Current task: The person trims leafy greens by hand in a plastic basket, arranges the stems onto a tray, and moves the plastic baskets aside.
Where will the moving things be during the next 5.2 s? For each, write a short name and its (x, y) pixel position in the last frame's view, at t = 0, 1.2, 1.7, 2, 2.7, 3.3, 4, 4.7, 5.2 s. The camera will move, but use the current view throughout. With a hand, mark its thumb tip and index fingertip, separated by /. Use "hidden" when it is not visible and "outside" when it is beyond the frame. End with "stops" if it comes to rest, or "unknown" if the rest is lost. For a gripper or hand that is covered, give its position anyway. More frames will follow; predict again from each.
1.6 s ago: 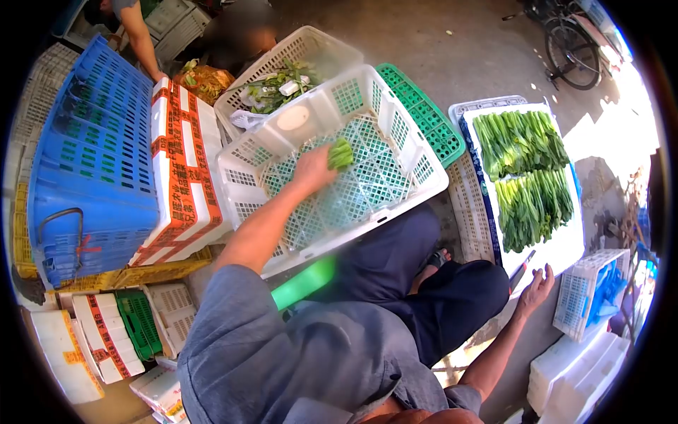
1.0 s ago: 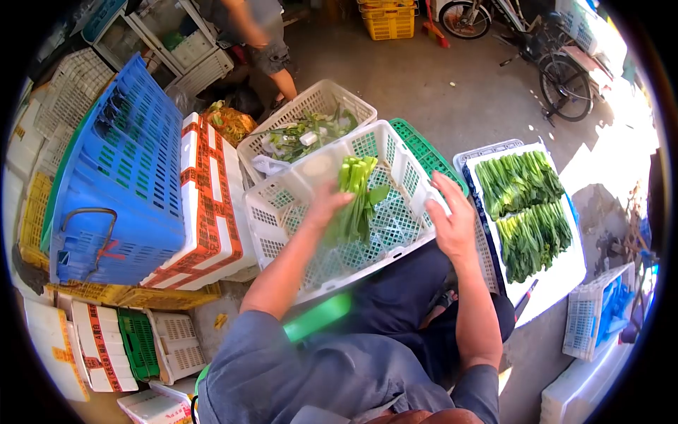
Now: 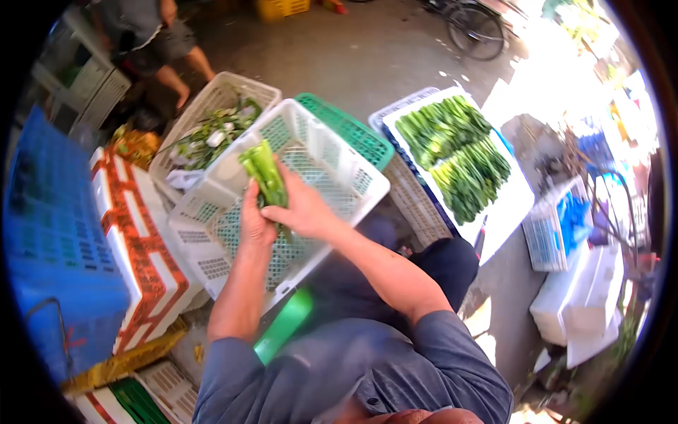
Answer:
bunch of leafy greens: (268, 180) (493, 154) (501, 154) (501, 154) hidden hidden hidden hidden hidden
white perforated plastic basket: (278, 204) (278, 204) (278, 204) (278, 204) (278, 204) (281, 206) (271, 209) outside hidden
left hand: (250, 181)/(265, 168) (268, 182)/(268, 175) (268, 183)/(267, 177) (277, 186)/(274, 179) (322, 276)/(319, 252) (310, 270)/(315, 247) (312, 261)/(315, 255) unknown
right hand: (267, 211)/(282, 159) (476, 182)/(482, 157) (476, 171)/(488, 153) (468, 169)/(482, 159) (478, 185)/(487, 173) (471, 128)/(471, 117) (428, 197)/(419, 187) (465, 32)/(460, 44) (469, 167)/(470, 174)

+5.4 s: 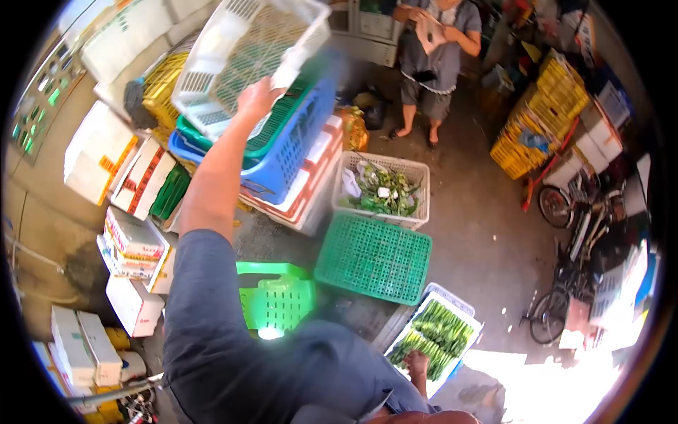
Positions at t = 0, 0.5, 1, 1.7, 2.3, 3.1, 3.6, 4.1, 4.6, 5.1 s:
white perforated plastic basket: (250, 61) (270, 113) stops
red and black utility knife: (379, 374) (379, 374) (379, 374) (379, 374) (379, 374) (403, 377) (439, 390) (442, 418) (442, 421) outside
left hand: (284, 89)/(267, 89) (376, 119)/(374, 123) (506, 419)/(520, 408) (485, 409)/(487, 404) (313, 312)/(300, 309) (398, 363)/(395, 359) (434, 392)/(432, 387) outside/(441, 423) outside/(427, 419) (411, 383)/(412, 375)
right hand: (414, 349)/(410, 351) (395, 363)/(391, 364) (413, 381)/(408, 381) (404, 388)/(401, 387) (377, 385)/(376, 386) (412, 382)/(413, 378) (446, 401)/(452, 396) (438, 420)/(442, 414) outside/(446, 421) outside

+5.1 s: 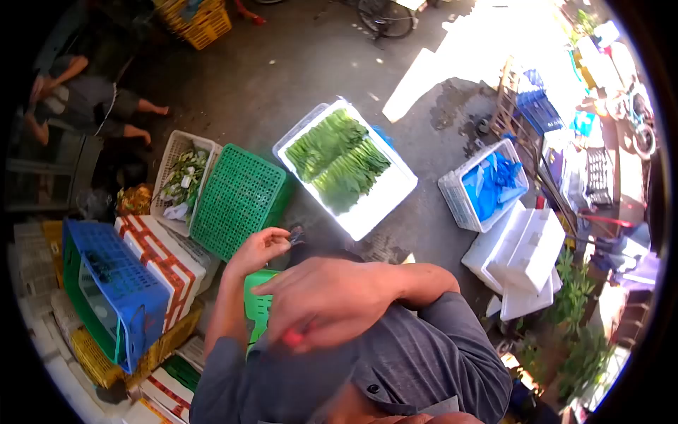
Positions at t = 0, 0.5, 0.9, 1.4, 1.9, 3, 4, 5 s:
red and black utility knife: (293, 337) (238, 335) (291, 296) (289, 304) stops
white foam tray of greens: (346, 167) (346, 167) (346, 167) (346, 167) (346, 167) (344, 169) (405, 146) (399, 80)
left hand: (286, 246)/(287, 236) (293, 244)/(293, 241) (324, 338)/(329, 323) (305, 313)/(318, 298) (288, 210)/(288, 209) (300, 184)/(306, 192) (350, 135)/(352, 141) (341, 82)/(345, 90)
right hand: (302, 351)/(281, 342) (321, 339)/(315, 324) (410, 323)/(393, 298) (364, 363)/(355, 342) (388, 228)/(388, 231) (376, 145)/(379, 147) (465, 150)/(466, 153) (452, 75)/(452, 74)

